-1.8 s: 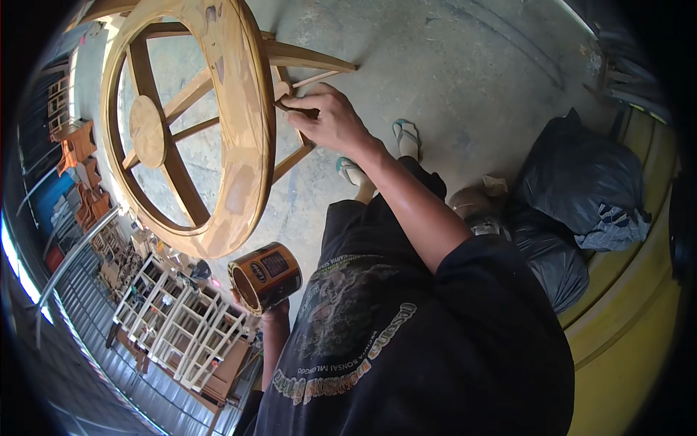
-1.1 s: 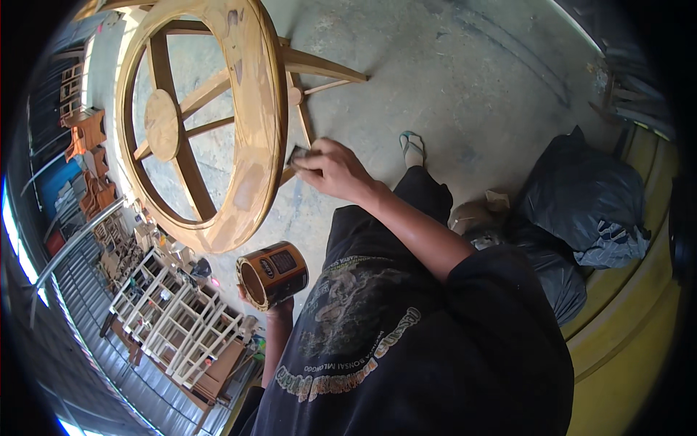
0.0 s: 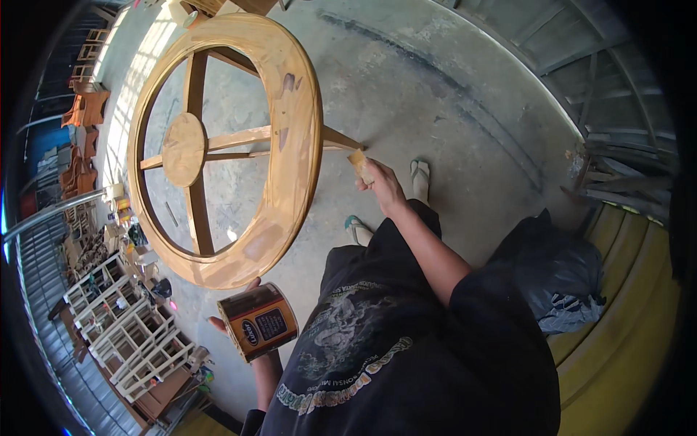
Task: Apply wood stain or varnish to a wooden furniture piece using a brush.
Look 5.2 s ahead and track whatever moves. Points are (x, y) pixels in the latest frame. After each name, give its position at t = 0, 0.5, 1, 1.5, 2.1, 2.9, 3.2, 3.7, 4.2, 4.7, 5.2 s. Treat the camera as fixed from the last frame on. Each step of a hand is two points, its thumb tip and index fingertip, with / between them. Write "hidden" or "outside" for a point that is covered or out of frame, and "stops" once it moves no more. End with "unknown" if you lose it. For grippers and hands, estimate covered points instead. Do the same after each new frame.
open orange and dark tin can of wood filler: (258, 322) (289, 299) (305, 289) (303, 283) (302, 290) (301, 261) (279, 233) (294, 212) (316, 205) (321, 206) (328, 205)
small flat scraper blade: (360, 167) (330, 113) (332, 103) (333, 150) (335, 128) (337, 61) (330, 56) (317, 61) (316, 57) (313, 59) (314, 53)
left hand: (211, 319)/(250, 280) (258, 271)/(280, 249) (244, 282)/(292, 247) (242, 277)/(284, 244) (246, 295)/(280, 255) (240, 275)/(263, 233) (221, 252)/(244, 208) (231, 231)/(255, 188) (246, 224)/(272, 188) (253, 222)/(281, 188) (260, 229)/(283, 190)
right hand: (368, 160)/(356, 165) (335, 129)/(328, 105) (330, 110)/(324, 97) (332, 155)/(328, 139) (335, 125)/(331, 112) (334, 64)/(328, 65) (322, 62)/(320, 56) (312, 62)/(309, 57) (311, 63)/(307, 56) (310, 62)/(305, 58) (308, 55)/(304, 53)

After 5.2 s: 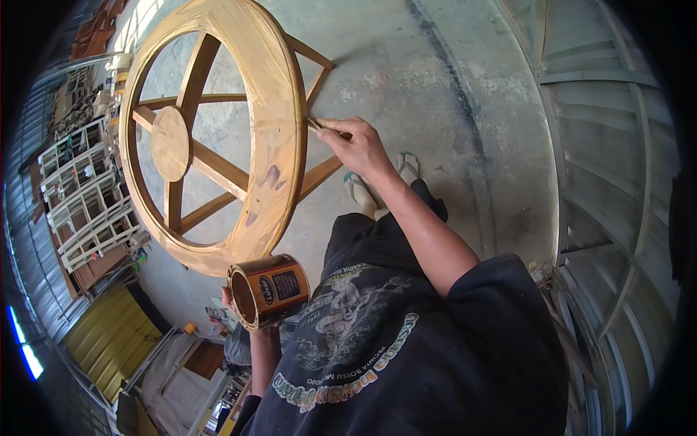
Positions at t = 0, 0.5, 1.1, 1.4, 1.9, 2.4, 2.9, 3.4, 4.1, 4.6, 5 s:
open orange and dark tin can of wood filler: (268, 291) (267, 287) (261, 283) (256, 282) (263, 299) (315, 323) (314, 324) (307, 311) (312, 317) (294, 333) (238, 340)
small flat scraper blade: (327, 130) (321, 139) (316, 131) (322, 121) (360, 141) (346, 62) (301, 42) (293, 49) (292, 113) (267, 295) (210, 340)
left hand: (218, 291)/(242, 262) (220, 287)/(239, 258) (219, 284)/(234, 260) (217, 283)/(229, 260) (231, 311)/(238, 284) (288, 342)/(287, 314) (287, 343)/(286, 316) (279, 329)/(280, 303) (296, 340)/(294, 313) (278, 350)/(277, 321) (238, 358)/(234, 340)
right hand: (318, 135)/(318, 119) (318, 144)/(318, 124) (313, 137)/(313, 114) (317, 133)/(321, 110) (357, 127)/(355, 136) (342, 68)/(337, 65) (314, 32)/(288, 35) (298, 47)/(288, 49) (279, 104)/(280, 99) (264, 298)/(266, 291) (212, 343)/(209, 337)

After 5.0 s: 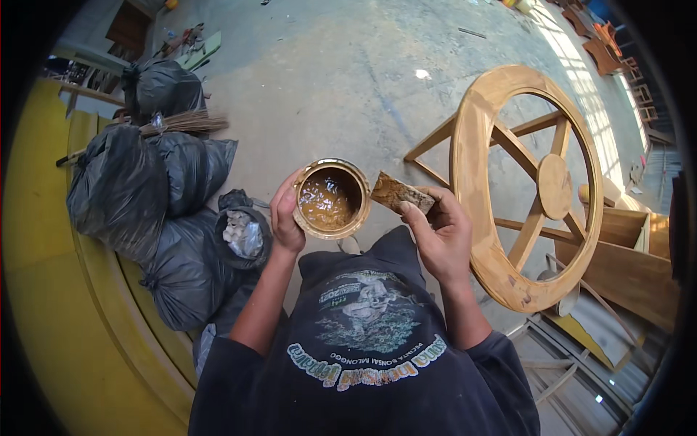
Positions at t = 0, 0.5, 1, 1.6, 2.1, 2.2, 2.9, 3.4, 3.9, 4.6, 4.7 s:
open orange and dark tin can of wood filler: (331, 199) (321, 106) (365, 48) (389, 54) (367, 75) (364, 78) (366, 77) (367, 71) (364, 72) stops
small flat scraper blade: (401, 195) (410, 104) (413, 40) (504, 91) (506, 89) (498, 91) (504, 91) (494, 92) (492, 85) (492, 94) (504, 82)
left hand: (287, 193)/(306, 172) (295, 104)/(295, 89) (337, 22)/(358, 29) (368, 25)/(389, 38) (341, 47)/(363, 55) (337, 51)/(359, 60) (340, 49)/(363, 57) (342, 44)/(364, 54) (336, 44)/(360, 53) (335, 50)/(358, 59) (336, 50)/(359, 59)
right hand: (403, 207)/(405, 193) (324, 127)/(322, 117) (415, 42)/(415, 41) (508, 105)/(505, 87) (513, 95)/(508, 87) (504, 99)/(499, 89) (512, 105)/(505, 88) (500, 96)/(496, 90) (502, 98)/(495, 80) (503, 102)/(496, 88) (510, 91)/(504, 80)

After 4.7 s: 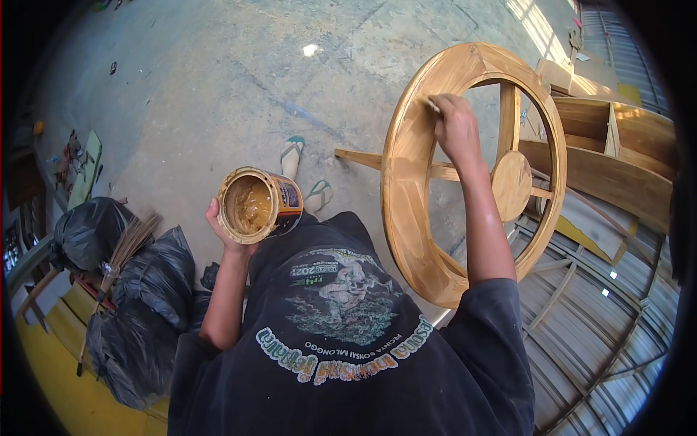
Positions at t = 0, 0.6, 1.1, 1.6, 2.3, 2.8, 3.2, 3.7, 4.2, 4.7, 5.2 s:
open orange and dark tin can of wood filler: (259, 205) (266, 177) (287, 159) (273, 154) (238, 225) (234, 210) (230, 198) (237, 214) (233, 213) (236, 202) (250, 218)
small flat scraper blade: (432, 105) (400, 159) (280, 171) (324, 173) (436, 81) (442, 73) (436, 99) (438, 80) (439, 74) (453, 113) (428, 95)
left hand: (211, 199)/(239, 177) (218, 173)/(246, 149) (241, 164)/(256, 116) (223, 141)/(253, 114) (192, 232)/(214, 199) unknown
right hand: (442, 116)/(432, 101) (406, 159)/(402, 146) (297, 182)/(296, 169) (336, 178)/(336, 164) (447, 97)/(436, 82) (443, 77)/(442, 71) (442, 106)/(438, 95) (453, 96)/(441, 79) (444, 79)/(440, 70) (448, 115)/(446, 105) (448, 112)/(434, 95)

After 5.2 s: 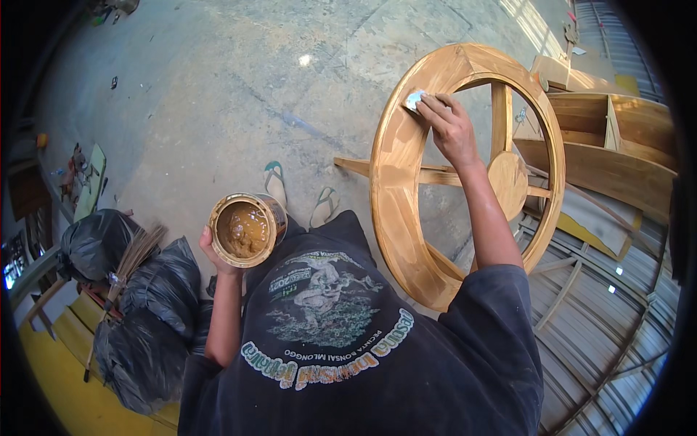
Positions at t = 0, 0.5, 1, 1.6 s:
open orange and dark tin can of wood filler: (247, 229) (245, 225) (242, 212) (250, 233)
small flat scraper blade: (415, 101) (429, 83) (384, 160) (434, 99)
left hand: (201, 227)/(226, 202) (200, 223)/(224, 200) (198, 205)/(225, 183) (205, 227)/(231, 207)
right hand: (436, 118)/(421, 102) (439, 90)/(432, 80) (400, 167)/(389, 151) (449, 114)/(439, 98)

